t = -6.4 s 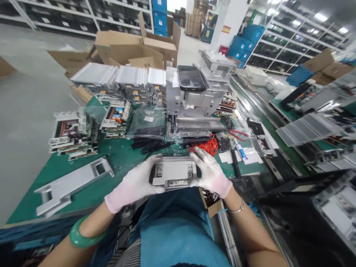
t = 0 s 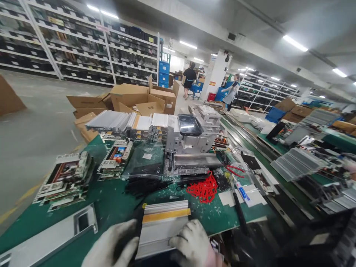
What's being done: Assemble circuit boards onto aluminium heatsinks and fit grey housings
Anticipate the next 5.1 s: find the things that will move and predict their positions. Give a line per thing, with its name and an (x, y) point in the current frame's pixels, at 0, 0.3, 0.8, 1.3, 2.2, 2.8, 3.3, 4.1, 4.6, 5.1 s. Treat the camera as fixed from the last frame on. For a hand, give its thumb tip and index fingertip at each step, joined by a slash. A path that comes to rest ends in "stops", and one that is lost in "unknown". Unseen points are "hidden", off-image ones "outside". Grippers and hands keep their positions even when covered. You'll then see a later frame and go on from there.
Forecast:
aluminium heatsink with yellow tape: (163, 228) (166, 228) (164, 231) (163, 224) (166, 221) (169, 218) (170, 217) (169, 219) (169, 216) (172, 215)
thin black strip: hidden hidden hidden (177, 222) (168, 214) (194, 227) (194, 239) (181, 234) (177, 232) (174, 230)
left hand: (138, 239)/(137, 225) (164, 252)/(165, 245) (163, 256)/(163, 248) (170, 254)/(170, 248) (172, 252)/(172, 247) (169, 247)/(172, 243) (170, 246)/(173, 243) (167, 249)/(167, 242) (169, 241)/(172, 241) (168, 240)/(172, 238)
right hand: (164, 258)/(172, 241) (170, 202)/(168, 197) (157, 190)/(158, 189) (190, 221)/(183, 222) (177, 217)/(177, 222) (217, 229)/(208, 229) (220, 231)/(212, 233) (199, 236)/(195, 228) (191, 233)/(193, 226) (238, 200)/(237, 199)

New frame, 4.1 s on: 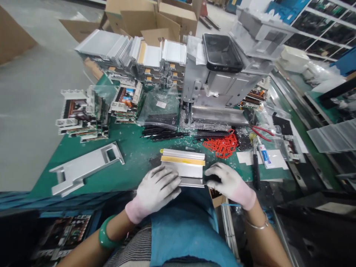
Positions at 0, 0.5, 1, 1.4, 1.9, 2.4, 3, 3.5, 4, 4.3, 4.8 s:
aluminium heatsink with yellow tape: (182, 168) (182, 166) (185, 165) (184, 166) (172, 158) (172, 158) (172, 158) (172, 158) (172, 158) (172, 158) (180, 163)
thin black strip: (192, 177) (189, 175) (186, 174) (186, 173) (179, 175) (179, 175) hidden hidden hidden hidden hidden
circuit board with blue capacitors: (126, 97) (126, 97) (126, 97) (126, 97) (126, 96) (149, 107) (203, 154) (202, 155) (190, 168) (185, 184) (183, 168)
left hand: (180, 187)/(180, 182) (182, 182)/(184, 181) (181, 182)/(184, 179) (178, 182)/(181, 177) (119, 117)/(121, 103) (138, 131)/(130, 117) (193, 176)/(188, 161) (192, 176)/(186, 164) (163, 178)/(171, 165) (159, 192)/(172, 185) (165, 191)/(170, 163)
right hand: (208, 181)/(206, 176) (201, 178)/(204, 173) (256, 162)/(254, 160) (281, 166)/(280, 167) unknown

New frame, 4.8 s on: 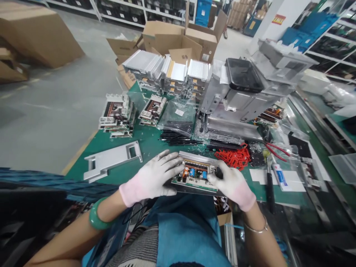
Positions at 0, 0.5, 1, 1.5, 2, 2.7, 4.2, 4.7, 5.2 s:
aluminium heatsink with yellow tape: (195, 168) (193, 168) (194, 169) (196, 167) (198, 165) (193, 173) (193, 175) (193, 180) (213, 171)
circuit board with blue capacitors: (194, 174) (194, 175) (194, 175) (195, 175) (199, 174) (194, 186) (194, 188) (194, 192) (214, 181)
black toothed clip strip: hidden hidden hidden hidden hidden (221, 147) (195, 172) (193, 176) (211, 166)
left hand: (177, 193)/(184, 166) (179, 190)/(183, 167) (180, 185)/(182, 170) (178, 183)/(185, 165) (203, 188)/(203, 170) (193, 203)/(198, 180) (197, 206)/(198, 182) (195, 214)/(198, 188) (220, 199)/(218, 176)
right hand: (210, 174)/(211, 165) (209, 176)/(212, 166) (205, 192)/(212, 166) (207, 191)/(212, 168) (225, 158)/(227, 148) (232, 149)/(231, 147) (214, 179)/(215, 181) (206, 216)/(196, 200) (227, 192)/(215, 186)

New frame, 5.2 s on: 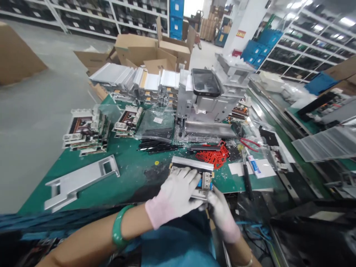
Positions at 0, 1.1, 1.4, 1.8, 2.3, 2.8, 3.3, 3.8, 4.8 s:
yellow-headed mallet: (246, 174) (246, 174) (246, 174) (246, 174) (246, 174) (246, 174) (246, 174) (246, 174) (251, 168)
aluminium heatsink with yellow tape: (191, 173) (225, 128) (205, 129) (202, 130) (202, 131) (205, 137) (220, 158) (178, 183) (183, 186)
circuit board with blue capacitors: (195, 182) (228, 129) (209, 128) (205, 129) (205, 129) (206, 133) (218, 160) (185, 182) hidden
grey housing cover: (81, 181) (81, 181) (81, 181) (81, 181) (81, 181) (81, 181) (91, 177) (166, 178) (183, 181)
left hand: (201, 199)/(198, 177) (232, 137)/(225, 129) (216, 137)/(207, 129) (210, 137)/(202, 128) (209, 138)/(203, 128) (137, 175)/(132, 152) (81, 192)/(62, 172) (156, 194)/(150, 165) (172, 202)/(174, 170)
right hand: (206, 190)/(197, 187) (234, 137)/(233, 138) (224, 141)/(223, 142) (221, 147)/(225, 140) (220, 139)/(218, 132) (213, 139)/(211, 130) (218, 177)/(217, 166) (207, 190)/(210, 181) (255, 181)/(257, 176)

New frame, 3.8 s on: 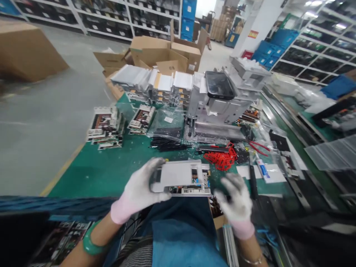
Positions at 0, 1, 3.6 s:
yellow-headed mallet: (252, 174) (261, 172) (211, 198)
grey housing cover: (175, 175) (191, 179) (191, 173)
left hand: (168, 189)/(162, 161) (182, 198)/(184, 168) (181, 189)/(180, 162)
right hand: (216, 189)/(219, 180) (264, 185)/(266, 180) (217, 219)/(215, 220)

